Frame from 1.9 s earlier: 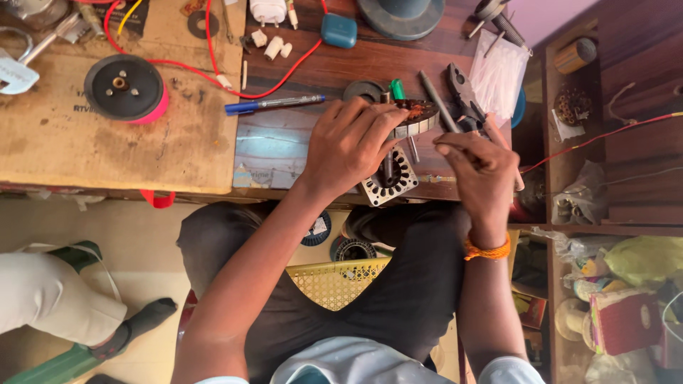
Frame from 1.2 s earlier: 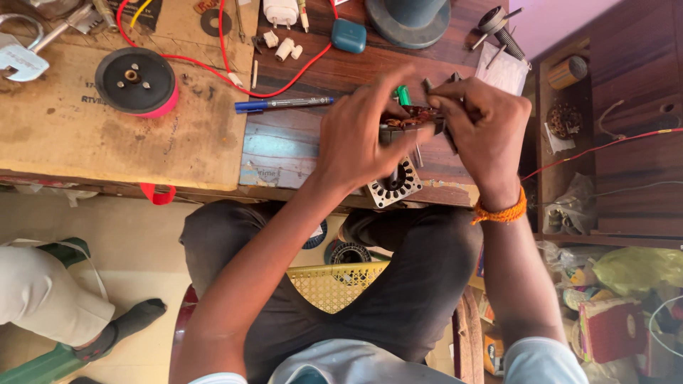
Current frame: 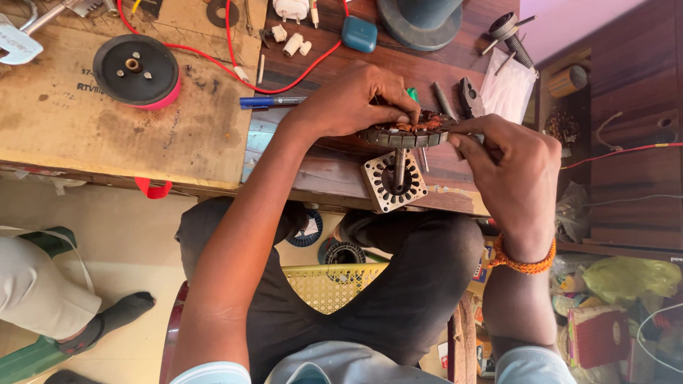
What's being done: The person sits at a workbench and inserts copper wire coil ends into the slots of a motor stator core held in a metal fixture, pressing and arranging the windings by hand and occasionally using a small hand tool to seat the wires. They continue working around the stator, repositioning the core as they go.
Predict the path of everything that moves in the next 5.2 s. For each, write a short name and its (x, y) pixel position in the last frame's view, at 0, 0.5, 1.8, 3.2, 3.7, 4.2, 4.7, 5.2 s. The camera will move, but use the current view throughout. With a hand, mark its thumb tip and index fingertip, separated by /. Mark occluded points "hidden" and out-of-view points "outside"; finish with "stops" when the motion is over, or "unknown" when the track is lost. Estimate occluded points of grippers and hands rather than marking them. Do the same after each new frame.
round motor stator with copper windings and shaft: (406, 132) (412, 131) (423, 130) (409, 137) (419, 134) (424, 133) stops
thin copper winding wire: (447, 133) (414, 161) (452, 163) (411, 158) (412, 172) (437, 156) (446, 151) (441, 106)
left hand: (403, 123)/(416, 113) (406, 125)/(417, 117) (410, 154)/(421, 131) (407, 126)/(418, 119) (405, 175)/(434, 122) (405, 156)/(423, 122) (403, 153)/(417, 124) (429, 172)/(413, 123)
right hand: (452, 135)/(457, 123) (419, 165)/(422, 158) (465, 166)/(466, 163) (417, 160)/(429, 151) (415, 175)/(414, 173) (442, 157)/(444, 160) (461, 153)/(459, 155) (450, 104)/(458, 107)

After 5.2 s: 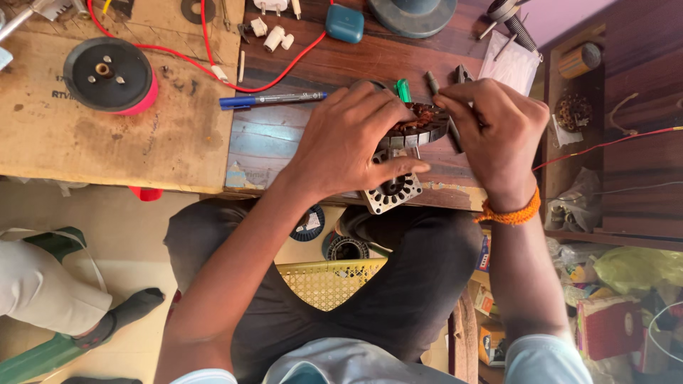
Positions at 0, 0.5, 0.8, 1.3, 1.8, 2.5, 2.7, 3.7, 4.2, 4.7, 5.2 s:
round motor stator with copper windings and shaft: (414, 124) (400, 136) (407, 130) (411, 129) (417, 123) (417, 123) (415, 124) (420, 123) (415, 130) stops
thin copper winding wire: (434, 98) (421, 123) (410, 152) (410, 166) (430, 148) (440, 133) (432, 122) (450, 96) (426, 84) (411, 152) (404, 172)
left hand: (423, 168)/(405, 118) (405, 118)/(417, 109) (405, 120)/(414, 111) (419, 167)/(429, 110) (400, 150)/(416, 113) (400, 149)/(414, 113) (400, 149)/(415, 114) (416, 152)/(411, 113) (412, 114)/(419, 104) (403, 116)/(412, 113) (406, 168)/(409, 116)
right hand: (443, 95)/(451, 98) (430, 121)/(439, 112) (416, 154)/(425, 147) (413, 161)/(414, 165) (437, 150)/(439, 147) (450, 132)/(451, 128) (441, 121)/(446, 116) (463, 98)/(463, 99) (435, 79)/(445, 75) (418, 157)/(422, 157) (411, 173)/(409, 169)

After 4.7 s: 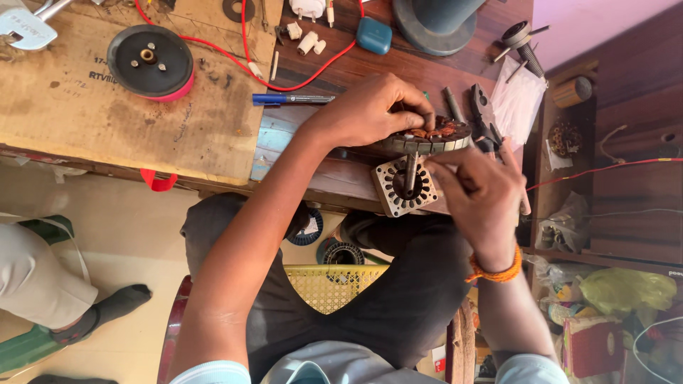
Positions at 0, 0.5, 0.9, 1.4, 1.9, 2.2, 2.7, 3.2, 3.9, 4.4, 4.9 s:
thin copper winding wire: (426, 161) (415, 181) (433, 168) (457, 154) (445, 112) (440, 108) (430, 163) (410, 186) (457, 172) (454, 127) (439, 93)
left hand: (420, 126)/(428, 124) (420, 176)/(427, 126) (421, 150)/(448, 124) (415, 155)/(438, 124) (451, 140)/(440, 76) (438, 121)/(440, 97) (420, 130)/(431, 122) (431, 145)/(423, 127) (415, 159)/(433, 127) (425, 151)/(447, 121) (440, 116)/(435, 92)
right hand: (432, 165)/(437, 166) (422, 182)/(420, 177) (442, 173)/(443, 169) (470, 158)/(468, 155) (456, 108)/(459, 105) (452, 101)/(463, 103) (435, 163)/(446, 160) (416, 187)/(415, 184) (461, 174)/(464, 173) (464, 125)/(469, 127) (445, 89)/(461, 93)

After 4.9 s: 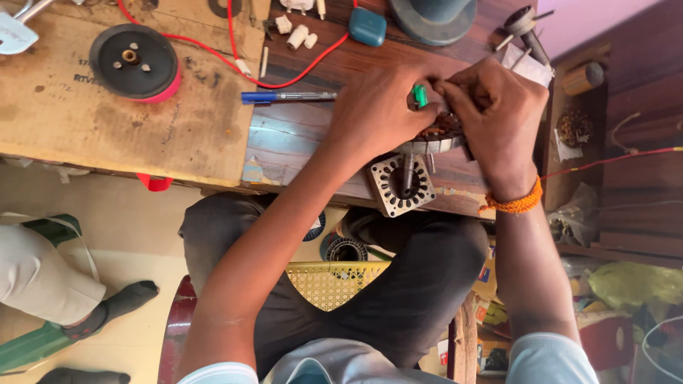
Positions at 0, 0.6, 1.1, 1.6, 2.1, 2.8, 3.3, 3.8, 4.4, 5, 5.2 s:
thin copper winding wire: (438, 85) (423, 165) (421, 180) (457, 159) (453, 132) (437, 118) (418, 169) (426, 169) (460, 151) (453, 99) (445, 99)
left hand: (438, 109)/(433, 85) (419, 123)/(431, 115) (418, 178)/(419, 120) (411, 159)/(435, 120) (410, 157)/(430, 121) (423, 122)/(431, 109) (416, 126)/(432, 115) (423, 156)/(435, 111) (420, 143)/(430, 121) (451, 135)/(434, 71) (439, 116)/(444, 84)
right hand: (443, 82)/(460, 86) (424, 168)/(433, 163) (421, 180)/(423, 180) (464, 159)/(464, 157) (463, 130)/(467, 130) (445, 115)/(461, 110) (422, 169)/(428, 166) (434, 172)/(433, 168) (472, 153)/(471, 149) (462, 94)/(466, 96) (456, 97)/(470, 96)

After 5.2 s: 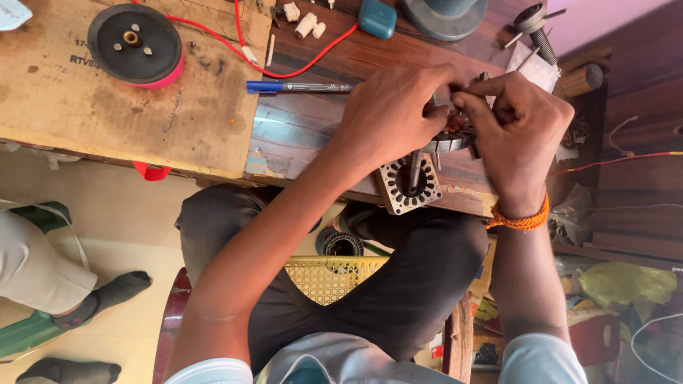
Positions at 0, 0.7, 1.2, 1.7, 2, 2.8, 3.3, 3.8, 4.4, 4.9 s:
round motor stator with copper windings and shaft: (441, 132) (431, 131) (441, 132) (442, 129) (439, 128) (424, 139) (427, 132) (433, 133) stops
thin copper winding wire: (454, 95) (421, 165) (427, 176) (476, 162) (470, 144) (449, 127) (433, 156) (424, 179) (463, 162) (460, 124)
left hand: (446, 112)/(453, 80) (426, 123)/(439, 113) (427, 165)/(451, 122) (422, 146)/(450, 120) (413, 154)/(443, 121) (425, 123)/(438, 113) (419, 123)/(439, 112) (420, 176)/(445, 118) (420, 154)/(433, 126) (422, 158)/(430, 125)
right hand: (465, 94)/(478, 93) (426, 165)/(431, 161) (437, 178)/(435, 172) (481, 161)/(485, 157) (480, 143)/(481, 147) (464, 128)/(471, 122) (441, 159)/(449, 154) (424, 179)/(424, 174) (472, 162)/(477, 158) (469, 120)/(475, 120)

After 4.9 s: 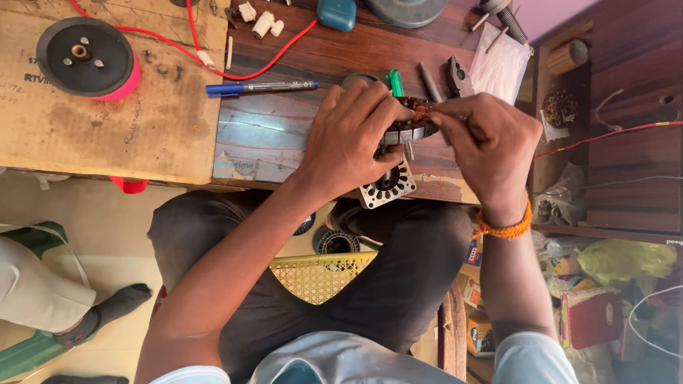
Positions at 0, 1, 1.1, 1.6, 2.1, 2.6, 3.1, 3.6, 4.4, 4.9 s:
thin copper winding wire: (430, 112) (413, 147) (409, 152) (406, 162) (431, 146) (442, 144) (439, 103) (413, 70) (402, 164) (401, 166)
left hand: (398, 150)/(400, 116) (395, 118)/(408, 108) (394, 118)/(407, 110) (401, 168)/(399, 108) (403, 132)/(424, 110) (387, 124)/(407, 114) (400, 129)/(432, 92) (398, 109)/(398, 94) (400, 111)/(410, 104) (416, 157)/(426, 100)
right hand: (438, 108)/(444, 107) (419, 151)/(429, 140) (414, 151)/(424, 144) (406, 164)/(412, 167) (436, 146)/(439, 149) (446, 140)/(458, 140) (443, 94)/(459, 104) (417, 66)/(434, 73) (406, 167)/(413, 157) (409, 167)/(414, 165)

